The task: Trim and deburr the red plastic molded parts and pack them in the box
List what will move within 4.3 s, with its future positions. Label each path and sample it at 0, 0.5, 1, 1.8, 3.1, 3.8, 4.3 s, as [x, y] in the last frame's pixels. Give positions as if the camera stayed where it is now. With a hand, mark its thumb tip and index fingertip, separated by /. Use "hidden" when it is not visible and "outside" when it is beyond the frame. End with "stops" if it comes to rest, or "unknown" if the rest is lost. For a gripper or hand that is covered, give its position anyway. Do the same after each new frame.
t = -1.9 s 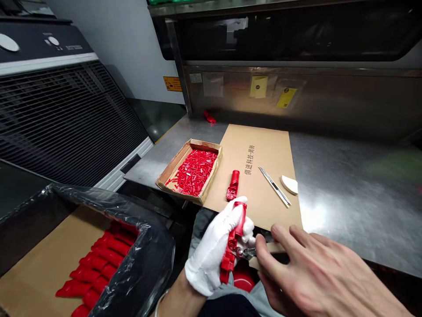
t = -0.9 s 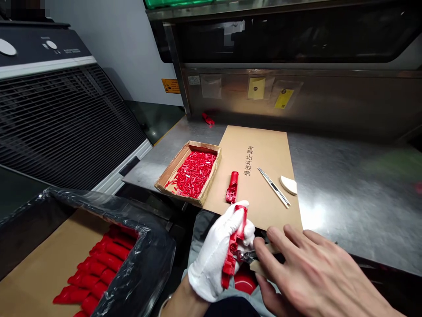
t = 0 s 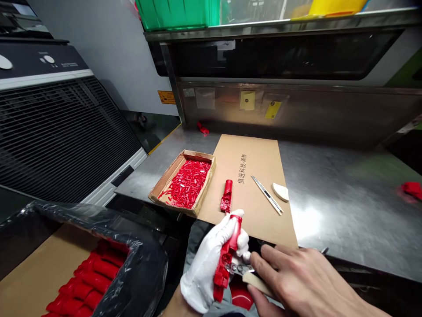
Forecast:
red plastic molded part: [227, 256] [221, 246] [231, 233] [232, 239] [243, 248] [236, 243] [234, 243]
cutting pliers with beige handles: [251, 275] [307, 195] [318, 199] stops
silver utility knife: [267, 195] [267, 195] [266, 188] [264, 239] [268, 244] [268, 247] [265, 249]
left hand: [236, 218]/[245, 215] [225, 213]/[231, 217] [243, 239]/[232, 223] [235, 244]/[239, 231] [249, 254]/[246, 238] [234, 251]/[241, 232] [233, 246]/[237, 232]
right hand: [256, 285]/[261, 276] [305, 196]/[314, 197] [257, 191]/[262, 187] [269, 245]/[269, 249] [257, 250]/[262, 265] [270, 256]/[261, 240] [266, 257]/[258, 242]

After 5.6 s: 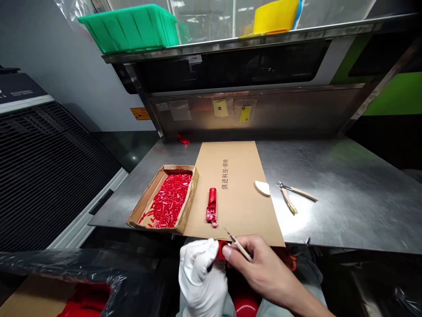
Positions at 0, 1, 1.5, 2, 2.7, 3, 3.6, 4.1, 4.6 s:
red plastic molded part: [212, 207] [219, 223] [219, 260] [220, 262] [220, 255] [219, 254] [222, 255] [231, 263] [218, 256]
silver utility knife: [240, 247] [258, 205] [250, 242] [248, 257] [247, 255] [258, 252] [262, 226] [246, 251] [247, 252]
right hand: [228, 246]/[233, 266] [247, 207]/[245, 210] [254, 257]/[242, 243] [258, 263]/[247, 245] [255, 263]/[244, 246] [250, 260]/[251, 264] [244, 232]/[253, 252] [241, 256]/[251, 266] [257, 259]/[247, 244]

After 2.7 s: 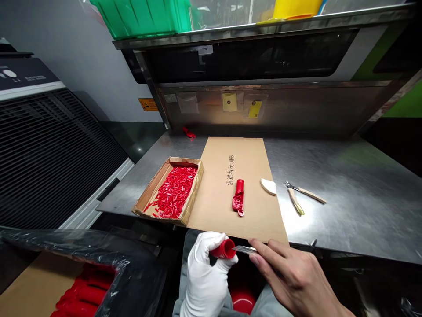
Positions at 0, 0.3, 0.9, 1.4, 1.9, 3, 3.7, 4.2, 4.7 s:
red plastic molded part: [224, 249] [224, 248] [226, 249] [235, 258] [223, 250] [219, 243] [221, 245] [226, 248] [227, 250]
silver utility knife: [251, 251] [262, 250] [270, 224] [252, 247] [252, 248] [248, 242] [246, 239] [249, 237] [256, 237]
left hand: [232, 251]/[225, 243] [234, 250]/[225, 246] [230, 249]/[223, 245] [238, 269]/[240, 248] [224, 255]/[227, 241] [229, 245]/[219, 236] [220, 245]/[217, 242] [223, 247]/[224, 245] [226, 250]/[224, 246]
right hand: [259, 260]/[248, 242] [254, 257]/[254, 261] [249, 228]/[258, 249] [245, 252]/[255, 263] [261, 257]/[252, 241] [254, 252]/[246, 241] [231, 244]/[237, 256] [235, 242]/[242, 250] [237, 243]/[242, 256]

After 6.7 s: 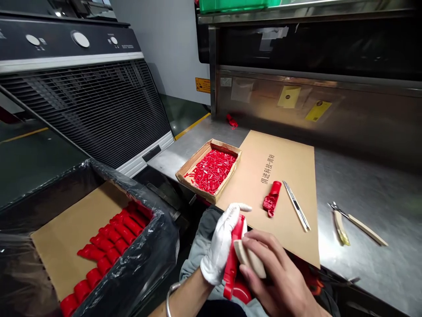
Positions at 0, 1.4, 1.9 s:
white wedge sponge: [249, 257] [255, 244] [253, 250]
left hand: [238, 210]/[248, 211] [247, 216]/[244, 229] [248, 220]/[237, 229]
right hand: [250, 265]/[246, 241] [244, 267]/[234, 248] [242, 274]/[231, 253]

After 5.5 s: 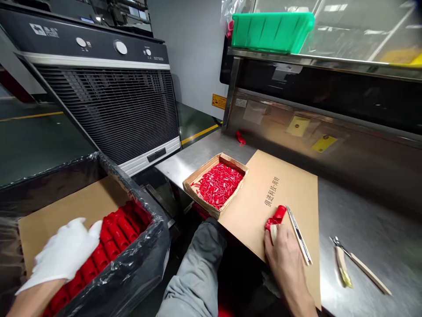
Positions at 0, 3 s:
red plastic molded part: [276, 218] [212, 278]
white wedge sponge: [274, 232] [222, 299]
right hand: [267, 229]/[273, 234] [224, 295]/[218, 277]

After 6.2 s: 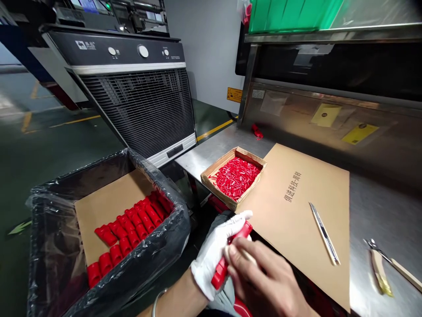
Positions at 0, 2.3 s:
red plastic molded part: [231, 254] [230, 263]
left hand: [246, 217]/[251, 222] [248, 224]/[252, 247]

